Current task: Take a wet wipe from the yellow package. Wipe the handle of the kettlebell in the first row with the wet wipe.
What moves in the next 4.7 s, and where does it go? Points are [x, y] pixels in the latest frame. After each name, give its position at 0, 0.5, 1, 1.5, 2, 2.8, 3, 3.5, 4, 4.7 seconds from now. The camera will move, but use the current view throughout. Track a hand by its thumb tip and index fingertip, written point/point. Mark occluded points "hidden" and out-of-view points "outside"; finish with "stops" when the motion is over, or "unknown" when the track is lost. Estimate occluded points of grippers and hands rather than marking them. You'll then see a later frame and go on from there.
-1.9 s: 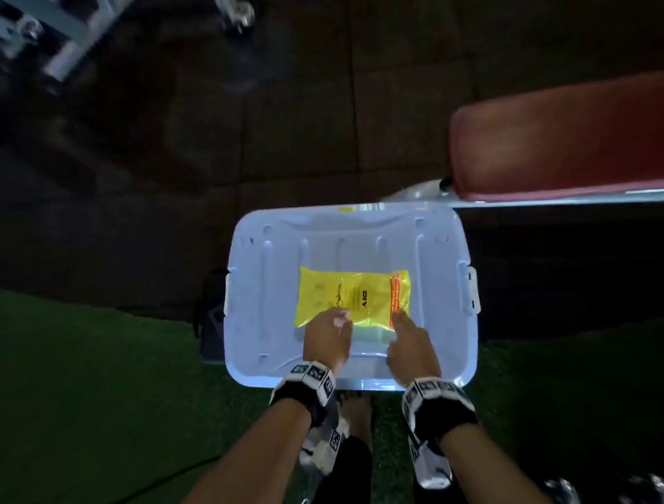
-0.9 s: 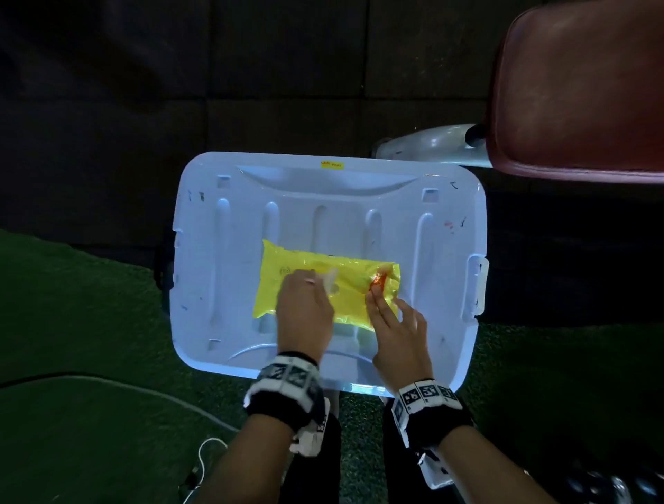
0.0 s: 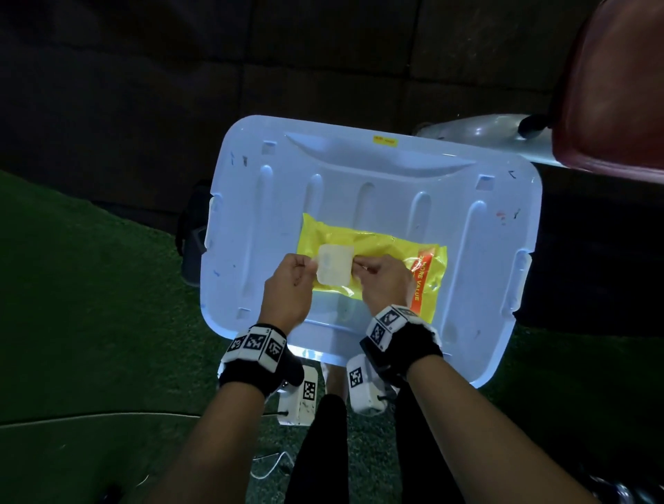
white wet wipe: hidden [365, 270] [403, 252] [422, 272] [515, 391] outside outside outside outside outside
left hand: [314, 258]/[312, 269] [316, 260]/[314, 269] [327, 265]/[325, 272] [398, 292]/[392, 274] [414, 319]/[390, 270] [482, 450]/[498, 442] [485, 436]/[505, 429] [498, 473]/[511, 458] [500, 480]/[511, 458] [500, 478]/[515, 469]
right hand: [351, 261]/[352, 258] [376, 266]/[374, 267] [408, 280]/[415, 265] [438, 278]/[425, 262] [499, 382]/[509, 386] outside outside outside outside outside

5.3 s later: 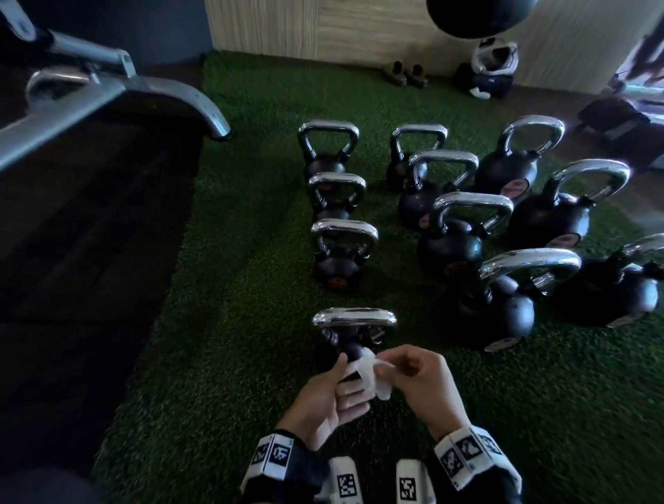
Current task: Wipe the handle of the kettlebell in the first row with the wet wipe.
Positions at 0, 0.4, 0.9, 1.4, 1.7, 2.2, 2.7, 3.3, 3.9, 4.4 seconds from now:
white wet wipe: [367, 374] [344, 367] [356, 308] [354, 313] [316, 312] [313, 328] [333, 303] [332, 304] [348, 308] [353, 348]
left hand: [344, 359]/[363, 372] [333, 365]/[340, 355] [345, 315]/[353, 288] [345, 325]/[347, 302] [312, 324]/[307, 307] [318, 340]/[307, 325] [334, 307]/[330, 302] [331, 295]/[331, 288] [353, 314]/[348, 301] [356, 364]/[353, 345]
right hand: [377, 370]/[378, 363] [374, 362]/[370, 356] [360, 335]/[367, 333] [361, 337]/[369, 334] [361, 336]/[369, 334] [361, 335]/[370, 335] [368, 368]/[364, 351] [338, 338]/[345, 331] [343, 337]/[350, 339] [340, 337]/[347, 338]

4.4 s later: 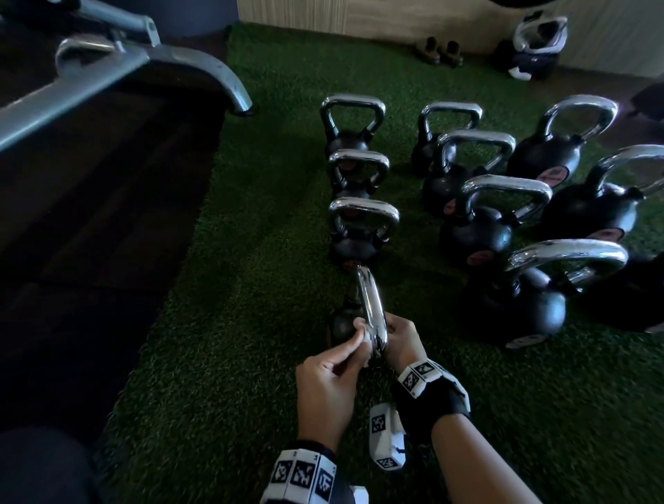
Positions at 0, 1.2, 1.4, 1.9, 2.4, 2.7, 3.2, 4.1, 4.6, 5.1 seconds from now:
white wet wipe: [366, 331] [373, 312] [396, 305] [384, 305] [375, 283] [373, 269] [365, 281] [362, 335] [351, 343] [368, 314]
left hand: [368, 348]/[366, 328] [343, 297]/[366, 301] [340, 351]/[330, 300] [376, 346]/[359, 299] [374, 351]/[359, 296] [374, 348]/[356, 295] [369, 338]/[368, 302] [370, 338]/[372, 314] [365, 355]/[363, 298] [364, 354]/[376, 308]
right hand: [352, 320]/[360, 322] [376, 317]/[380, 296] [400, 311]/[405, 296] [387, 301]/[392, 293] [374, 281]/[375, 273] [377, 278]/[375, 263] [368, 289]/[362, 275] [362, 326]/[358, 327] [352, 333]/[345, 331] [362, 317]/[363, 307]

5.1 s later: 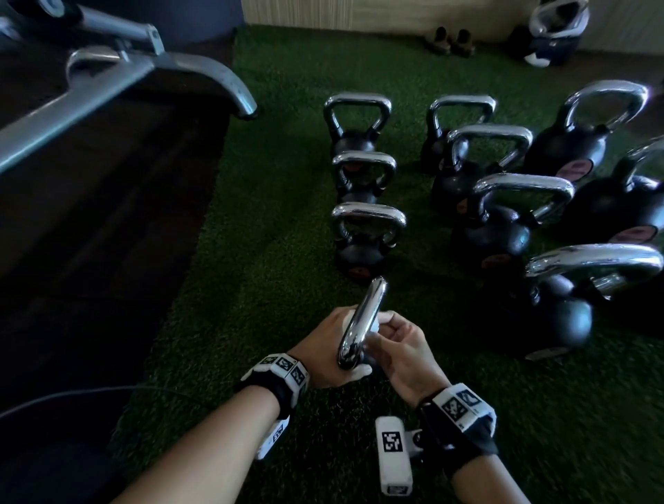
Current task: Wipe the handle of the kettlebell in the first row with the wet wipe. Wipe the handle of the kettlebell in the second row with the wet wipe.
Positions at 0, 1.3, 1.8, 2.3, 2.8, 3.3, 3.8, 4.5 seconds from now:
white wet wipe: [372, 328] [395, 280] [425, 317] [429, 308] [419, 254] [410, 200] [394, 199] [390, 203]
left hand: [369, 369]/[381, 321] [376, 376]/[358, 314] [349, 336]/[344, 319] [334, 336]/[334, 329] [300, 228]/[313, 220] [306, 251]/[309, 238] [355, 252]/[346, 232] [366, 257]/[365, 232]
right hand: [365, 332]/[367, 320] [396, 292]/[381, 271] [404, 326]/[405, 299] [412, 319]/[407, 286] [443, 209]/[425, 211] [400, 212]/[392, 188] [387, 212]/[386, 193] [383, 210]/[384, 208]

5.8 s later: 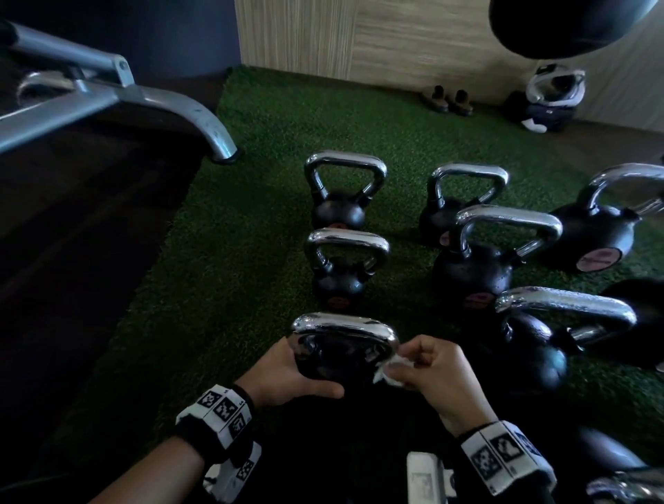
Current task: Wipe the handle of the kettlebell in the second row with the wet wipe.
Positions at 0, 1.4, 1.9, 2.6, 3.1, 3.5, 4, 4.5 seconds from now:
white wet wipe: [393, 371] [366, 322] [307, 317] [300, 352] [329, 321] [334, 319] [352, 296] [344, 337]
small black kettlebell with chrome handle: [340, 354] [375, 355] [350, 352] stops
left hand: [339, 392]/[338, 338] [367, 335]/[371, 312] [300, 321]/[306, 301] [297, 357]/[298, 339] [328, 318]/[329, 307] [330, 322]/[330, 312] [344, 304]/[344, 290] [350, 347]/[340, 334]
right hand: [384, 377]/[397, 364] [353, 388]/[367, 348] [358, 379]/[368, 366] [359, 376]/[372, 365] [370, 396]/[356, 386] [341, 367]/[348, 355] [341, 365]/[350, 355] [345, 366]/[345, 350]

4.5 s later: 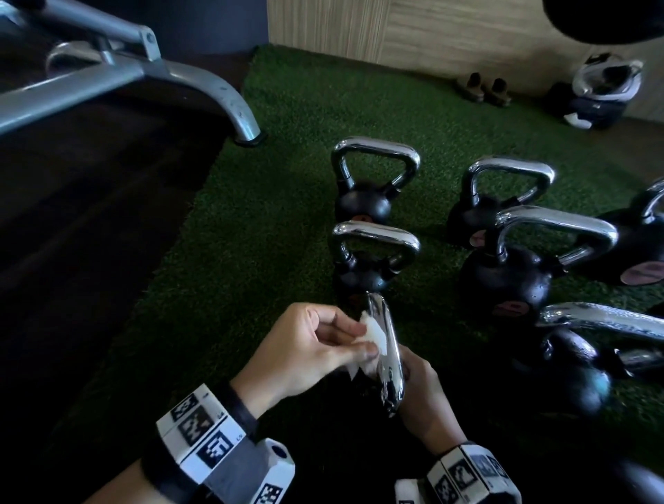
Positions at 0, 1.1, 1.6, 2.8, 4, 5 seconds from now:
white wet wipe: [369, 343] [354, 327] [378, 316] [382, 305] [342, 370] [350, 337]
small black kettlebell with chrome handle: [377, 361] [371, 364] [371, 364] [360, 344] [339, 335] [355, 345]
left hand: [376, 354]/[365, 338] [352, 343]/[343, 330] [343, 312]/[356, 317] [365, 395]/[368, 312] [358, 381]/[353, 354] [365, 396]/[370, 329]
right hand: [367, 371]/[367, 353] [410, 313]/[405, 301] [384, 325]/[384, 307] [376, 308]/[380, 290] [348, 372]/[347, 359] [353, 345]/[347, 337]

